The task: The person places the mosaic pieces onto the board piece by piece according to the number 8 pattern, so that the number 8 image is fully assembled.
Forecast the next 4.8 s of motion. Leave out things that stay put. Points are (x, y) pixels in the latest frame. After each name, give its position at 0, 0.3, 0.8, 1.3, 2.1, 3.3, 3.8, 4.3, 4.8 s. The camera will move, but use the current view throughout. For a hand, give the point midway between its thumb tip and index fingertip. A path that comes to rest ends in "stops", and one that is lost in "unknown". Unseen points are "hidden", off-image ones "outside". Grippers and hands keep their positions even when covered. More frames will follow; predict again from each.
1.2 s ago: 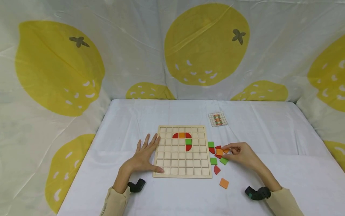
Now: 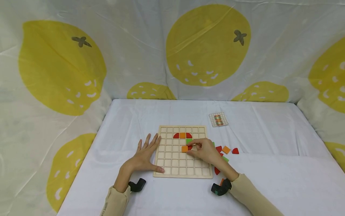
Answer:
right hand: (183, 150) (181, 149) (180, 149) (180, 149) (209, 145) (217, 151) stops

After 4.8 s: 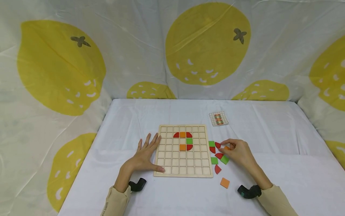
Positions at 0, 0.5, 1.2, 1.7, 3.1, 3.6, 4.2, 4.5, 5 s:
red quarter-circle tile: (218, 145) (214, 143) (183, 149) (176, 148) stops
right hand: (217, 148) (213, 147) (182, 151) (174, 150) (174, 147) (191, 144) (226, 145) (230, 148) (218, 146)

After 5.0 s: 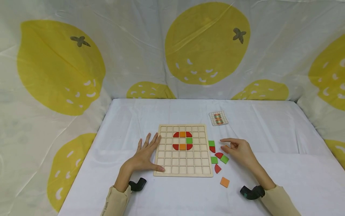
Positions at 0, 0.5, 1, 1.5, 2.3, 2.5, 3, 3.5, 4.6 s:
green square tile: (211, 143) (211, 143) (213, 142) (213, 141) (184, 140) (180, 140) (178, 141) stops
right hand: (218, 146) (211, 144) (212, 144) (212, 143) (182, 141) (178, 141) stops

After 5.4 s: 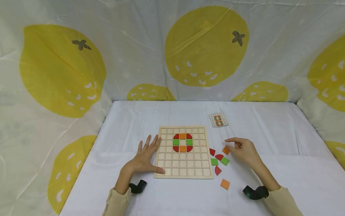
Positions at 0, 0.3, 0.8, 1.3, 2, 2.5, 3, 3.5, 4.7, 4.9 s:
red quarter-circle tile: (236, 150) (236, 150) (235, 149) (235, 148) (234, 146) (206, 151) (192, 154) stops
right hand: (222, 145) (233, 149) (233, 150) (232, 149) (230, 148) (203, 154) (188, 157) (188, 157) (204, 150) (217, 150)

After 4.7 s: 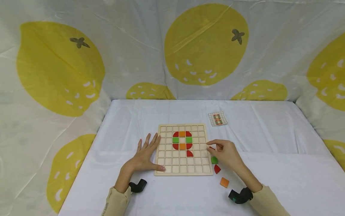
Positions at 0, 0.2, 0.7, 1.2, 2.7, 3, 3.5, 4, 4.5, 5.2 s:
green square tile: (224, 160) (224, 160) (224, 159) (225, 157) (192, 160) stops
right hand: (204, 149) (216, 149) (222, 159) (224, 159) (190, 163) (189, 163) (190, 161) (189, 162) (188, 162) (218, 151)

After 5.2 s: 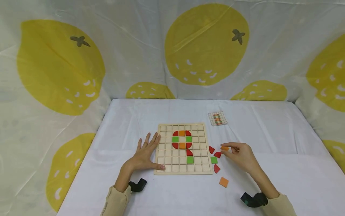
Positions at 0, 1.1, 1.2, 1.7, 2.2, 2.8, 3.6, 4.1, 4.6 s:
right hand: (218, 150) (218, 156) (217, 156) (218, 158) (216, 157) (219, 155) stops

